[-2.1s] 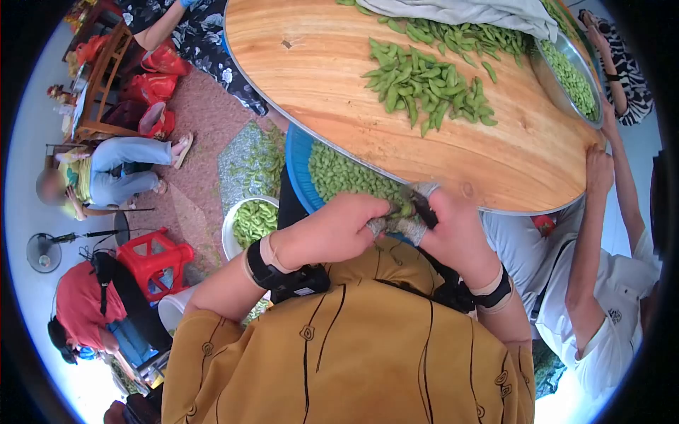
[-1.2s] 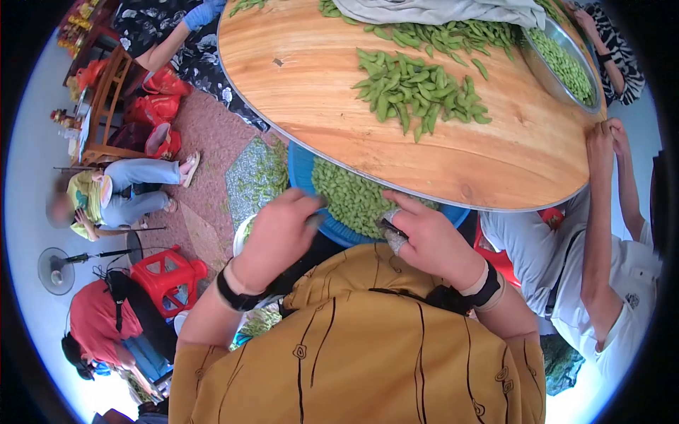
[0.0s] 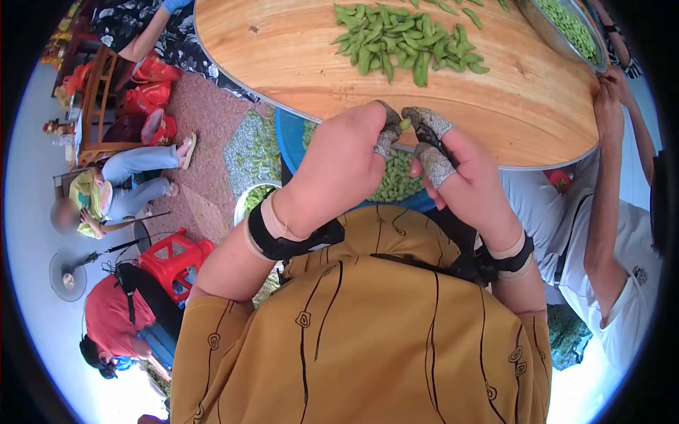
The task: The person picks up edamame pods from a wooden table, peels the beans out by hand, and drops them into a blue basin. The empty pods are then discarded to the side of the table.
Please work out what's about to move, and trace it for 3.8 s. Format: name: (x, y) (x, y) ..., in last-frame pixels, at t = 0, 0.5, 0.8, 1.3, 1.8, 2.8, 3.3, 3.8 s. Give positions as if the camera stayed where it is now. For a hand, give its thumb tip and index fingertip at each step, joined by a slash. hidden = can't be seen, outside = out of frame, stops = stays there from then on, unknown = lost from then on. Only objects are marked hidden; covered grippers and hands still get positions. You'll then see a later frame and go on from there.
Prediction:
green edamame pod: (404, 125) (399, 128) (398, 135) (388, 133) (389, 141) (391, 176) (386, 189) hidden
small black peeling blade: (430, 138) (419, 134) (419, 151) (412, 145) (409, 150) (417, 146) (411, 163) (398, 176)
left hand: (368, 139)/(388, 120) (379, 140)/(389, 141) (379, 160)/(393, 155) (376, 144)/(387, 150) (376, 156)/(387, 155) (375, 166)/(386, 186) (379, 190)/(385, 190) (326, 164)/(312, 154)
right hand: (436, 166)/(411, 133) (420, 151)/(399, 129) (419, 171)/(395, 141) (415, 167)/(392, 133) (409, 168)/(389, 145) (403, 163)/(401, 167) (398, 182)/(401, 179) (383, 195)/(397, 189)

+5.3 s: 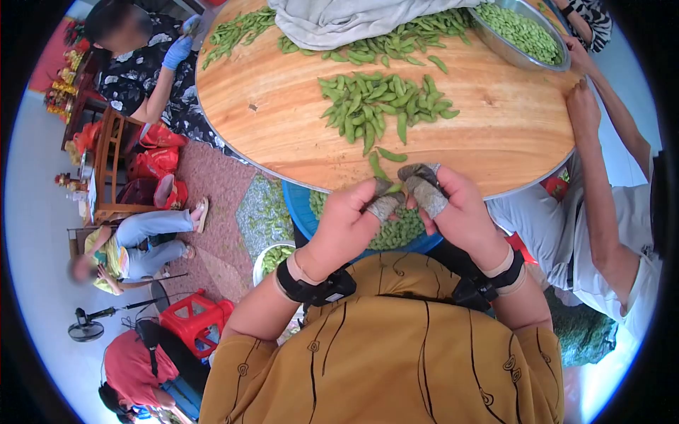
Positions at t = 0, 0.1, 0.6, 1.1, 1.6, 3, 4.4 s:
green edamame pod: (394, 188) (386, 184) (392, 203) (382, 219) (372, 237) hidden hidden
green edamame pod: (376, 165) (376, 165) (376, 165) (376, 165) (376, 165) (382, 203) (363, 214)
small black peeling blade: (426, 178) (422, 188) (416, 207) (401, 226) (395, 235) (404, 207) (414, 227)
left hand: (387, 206)/(398, 197) (384, 200)/(397, 195) (377, 222)/(394, 221) (362, 220)/(382, 221) (349, 230)/(362, 239) (369, 220)/(379, 220) (357, 232)/(368, 236)
right hand: (413, 196)/(404, 182) (417, 208)/(405, 181) (424, 225)/(394, 197) (401, 229)/(389, 211) (388, 247)/(390, 235) (407, 226)/(386, 210) (418, 240)/(405, 219)

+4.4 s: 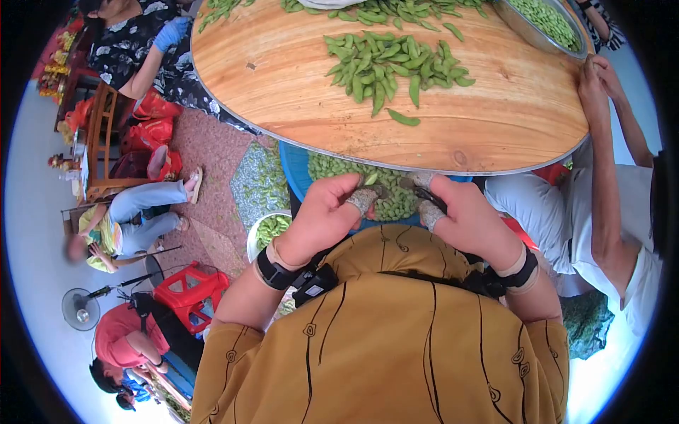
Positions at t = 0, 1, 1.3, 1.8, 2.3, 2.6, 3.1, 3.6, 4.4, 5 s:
green edamame pod: (370, 180) (394, 222) (390, 227) (383, 187) (371, 149) (389, 167) (391, 175) (375, 185) hidden hidden
green edamame pod: (403, 119) (403, 119) (403, 119) (403, 119) (403, 119) (403, 119) (403, 119) (403, 119) (403, 119) (388, 160)
small black peeling blade: (426, 196) (408, 203) (403, 206) (422, 179) (428, 162) (413, 182) (407, 180) (411, 190) (385, 206) (406, 181)
left hand: (365, 199)/(376, 204) (387, 234)/(386, 230) (383, 236)/(390, 234) (366, 192)/(370, 188) (365, 167)/(377, 164) (370, 189)/(389, 181) (375, 193)/(382, 195) (353, 184)/(364, 201) (322, 225)/(313, 226) (370, 176)/(379, 163)
right hand: (431, 211)/(418, 187) (399, 221)/(403, 197) (399, 220)/(399, 198) (408, 194)/(412, 180) (430, 186)/(416, 162) (418, 204)/(396, 180) (409, 203)/(388, 181) (397, 205)/(396, 185) (390, 209)/(381, 190) (410, 189)/(398, 169)

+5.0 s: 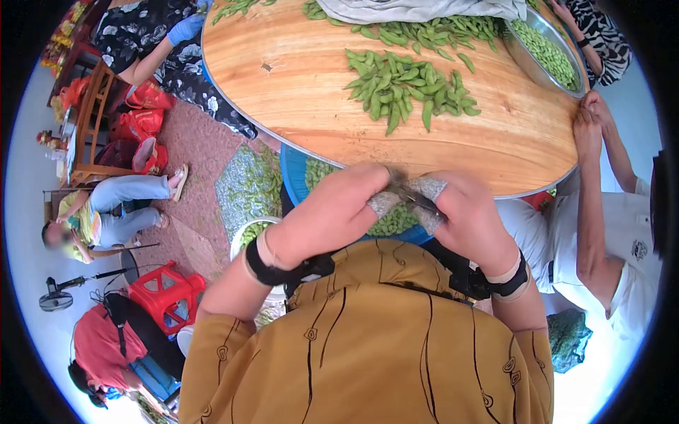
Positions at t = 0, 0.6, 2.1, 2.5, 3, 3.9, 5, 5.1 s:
green edamame pod: (396, 178) (396, 187) (398, 190) (397, 181) (396, 177) (390, 188) (377, 214) (371, 218)
small black peeling blade: (420, 200) (423, 192) (424, 190) (421, 188) (422, 188) (413, 195) (405, 213) (405, 209)
left hand: (386, 192)/(396, 181) (373, 203)/(388, 202) (385, 195)/(403, 197) (385, 199)/(394, 198) (378, 195)/(389, 188) (377, 203)/(378, 187) (348, 233)/(366, 235) (351, 233)/(369, 232)
right hand: (422, 208)/(415, 189) (424, 209)/(404, 182) (426, 202)/(404, 192) (422, 208)/(404, 193) (423, 206)/(406, 196) (414, 209)/(399, 205) (399, 222)/(407, 209) (400, 221)/(408, 211)

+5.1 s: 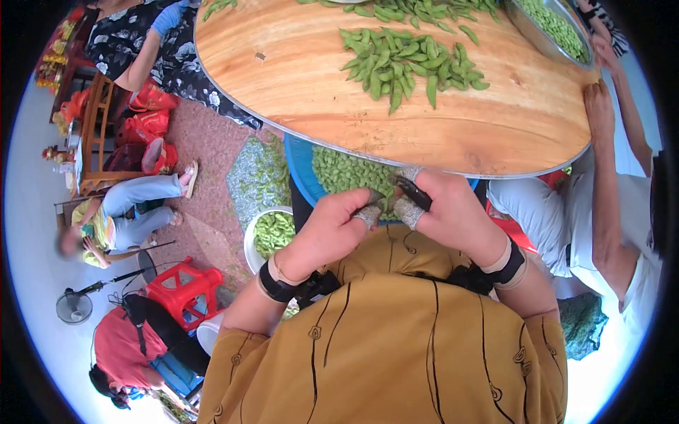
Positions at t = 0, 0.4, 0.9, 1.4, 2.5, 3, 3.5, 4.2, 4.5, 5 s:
green edamame pod: (431, 91) (431, 91) (431, 91) (433, 90) (400, 166) (405, 161) (403, 170) (393, 195) (356, 214) hidden
small black peeling blade: (413, 192) (418, 192) (443, 157) (431, 98) (439, 163) (432, 169) (425, 173) (415, 189) (385, 200) (416, 201)
left hand: (358, 220)/(377, 219) (374, 204)/(388, 202) (360, 200)/(373, 185) (324, 210)/(326, 194) (391, 174)/(404, 176) (394, 176)/(408, 170) (384, 178)/(394, 170) (373, 192)/(385, 195) (350, 225)/(344, 227) (388, 121)/(383, 108)
right hand: (409, 206)/(416, 195) (407, 207)/(415, 195) (426, 174)/(430, 160) (434, 110)/(445, 103) (428, 187)/(423, 168) (442, 196)/(411, 162) (431, 193)/(408, 178) (404, 205)/(405, 188) (402, 215)/(396, 198) (420, 213)/(419, 197)

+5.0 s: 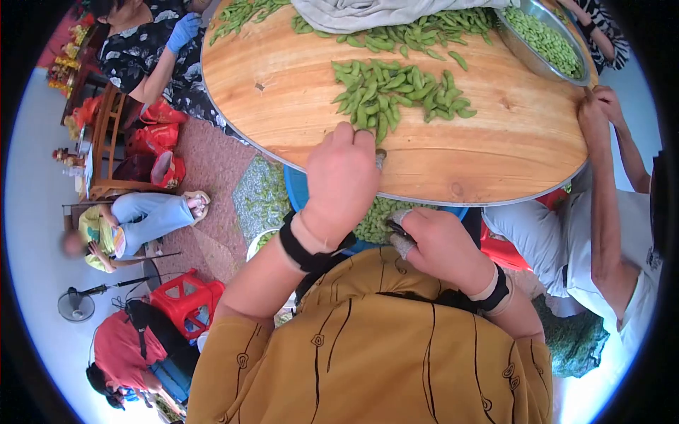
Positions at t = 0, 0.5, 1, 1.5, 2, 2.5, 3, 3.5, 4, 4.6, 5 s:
green edamame pod: (382, 129) (409, 182) (401, 181) (399, 185) (399, 193) (394, 196) (391, 195) (379, 252) (372, 231) (366, 245) hidden
small black peeling blade: (398, 229) (436, 176) (422, 194) (421, 191) (417, 198) (409, 198) (422, 201) (404, 228) (392, 228) (385, 237) (386, 238)
left hand: (372, 154)/(366, 142) (374, 210)/(383, 194) (385, 205)/(401, 206) (382, 212)/(389, 217) (376, 211)/(384, 209) (379, 209)/(378, 196) (368, 216)/(382, 212) (363, 256)/(372, 259) (349, 235)/(357, 236) (351, 256)/(359, 263) (301, 244)/(296, 237)
right hand: (401, 241)/(400, 225) (418, 190)/(414, 184) (423, 219)/(407, 197) (417, 209)/(398, 186) (416, 213)/(395, 193) (406, 211)/(389, 203) (408, 209)/(406, 188) (393, 249)/(392, 246) (392, 236)/(391, 226) (378, 254)/(385, 238) (391, 247)/(393, 238)

